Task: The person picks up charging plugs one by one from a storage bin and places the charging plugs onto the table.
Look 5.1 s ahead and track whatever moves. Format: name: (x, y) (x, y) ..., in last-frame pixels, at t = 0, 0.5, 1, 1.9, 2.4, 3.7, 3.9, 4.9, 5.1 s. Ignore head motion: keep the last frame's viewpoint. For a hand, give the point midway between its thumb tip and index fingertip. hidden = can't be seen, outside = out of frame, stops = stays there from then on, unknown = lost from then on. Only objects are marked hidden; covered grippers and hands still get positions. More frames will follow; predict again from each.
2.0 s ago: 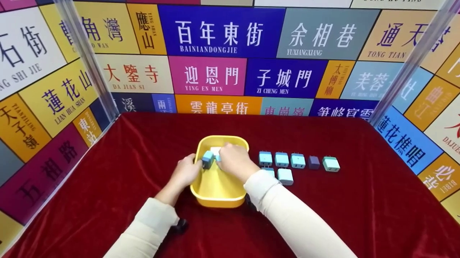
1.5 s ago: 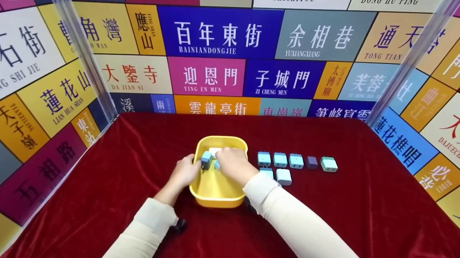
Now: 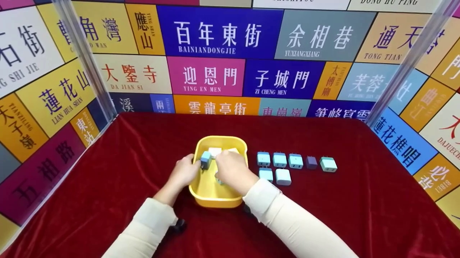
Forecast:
blue charging plug: (220, 180) (220, 179) (220, 178) (228, 169) (249, 163) (300, 169) (301, 170) (299, 177) (299, 177)
right hand: (224, 167) (227, 171) (228, 174) (227, 164) (247, 159) (301, 165) (303, 167) (302, 174) (301, 174)

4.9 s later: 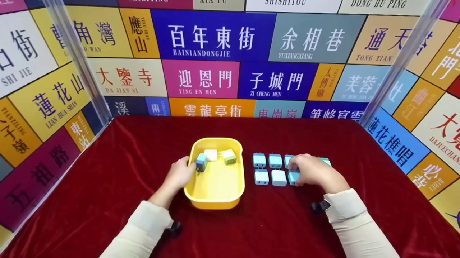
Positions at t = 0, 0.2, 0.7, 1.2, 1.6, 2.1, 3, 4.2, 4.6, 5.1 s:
right hand: (297, 174) (296, 174) (297, 175) (296, 176) (295, 176) (296, 176) (295, 175) (296, 162) (295, 160) (291, 158)

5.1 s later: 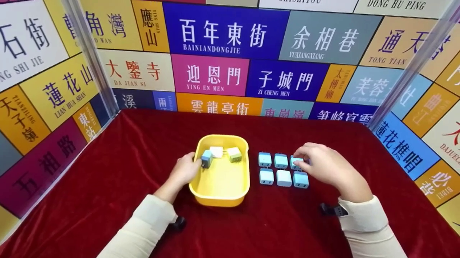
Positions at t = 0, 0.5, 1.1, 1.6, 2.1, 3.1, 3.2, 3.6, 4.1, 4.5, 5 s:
yellow charging plug: (234, 154) (234, 154) (232, 156) (230, 163) (227, 171) (223, 176) (223, 176) (224, 179) (223, 180) (231, 172) (250, 163)
right hand: (298, 159) (265, 158) (235, 153) (232, 156) (235, 166) (226, 171) (224, 171) (227, 177) (229, 178) (231, 169) (249, 161)

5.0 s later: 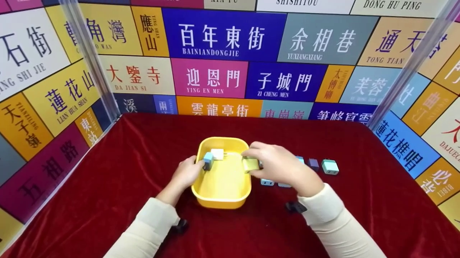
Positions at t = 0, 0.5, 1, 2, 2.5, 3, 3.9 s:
yellow charging plug: (251, 165) (278, 162) (299, 166) (318, 177) (320, 180) (318, 181) (316, 181)
right hand: (249, 162) (277, 159) (298, 164) (320, 176) (322, 178) stops

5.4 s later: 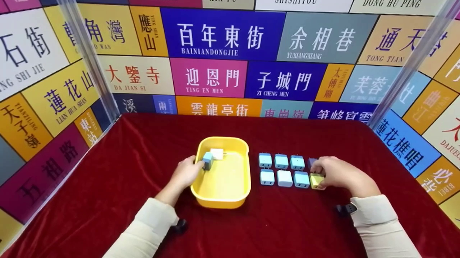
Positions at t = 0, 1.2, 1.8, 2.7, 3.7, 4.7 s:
white charging plug: (217, 154) (217, 154) (217, 154) (217, 154) (217, 154) (224, 166)
right hand: (319, 178) (318, 164) (307, 160) (266, 156) (225, 154) (230, 165)

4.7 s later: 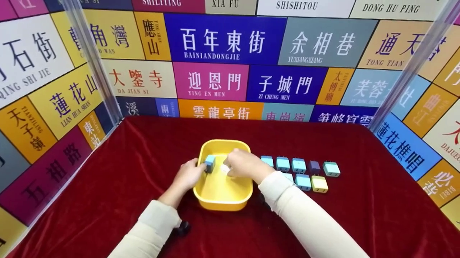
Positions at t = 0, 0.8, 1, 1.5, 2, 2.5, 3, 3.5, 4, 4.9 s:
white charging plug: (226, 168) (226, 170) (227, 172) (227, 180) (227, 179) (233, 173) (247, 169) (265, 168) (291, 171) (324, 174)
right hand: (232, 167) (233, 166) (234, 168) (234, 178) (230, 176) (234, 172) (247, 167) (265, 166) (290, 170) (323, 173)

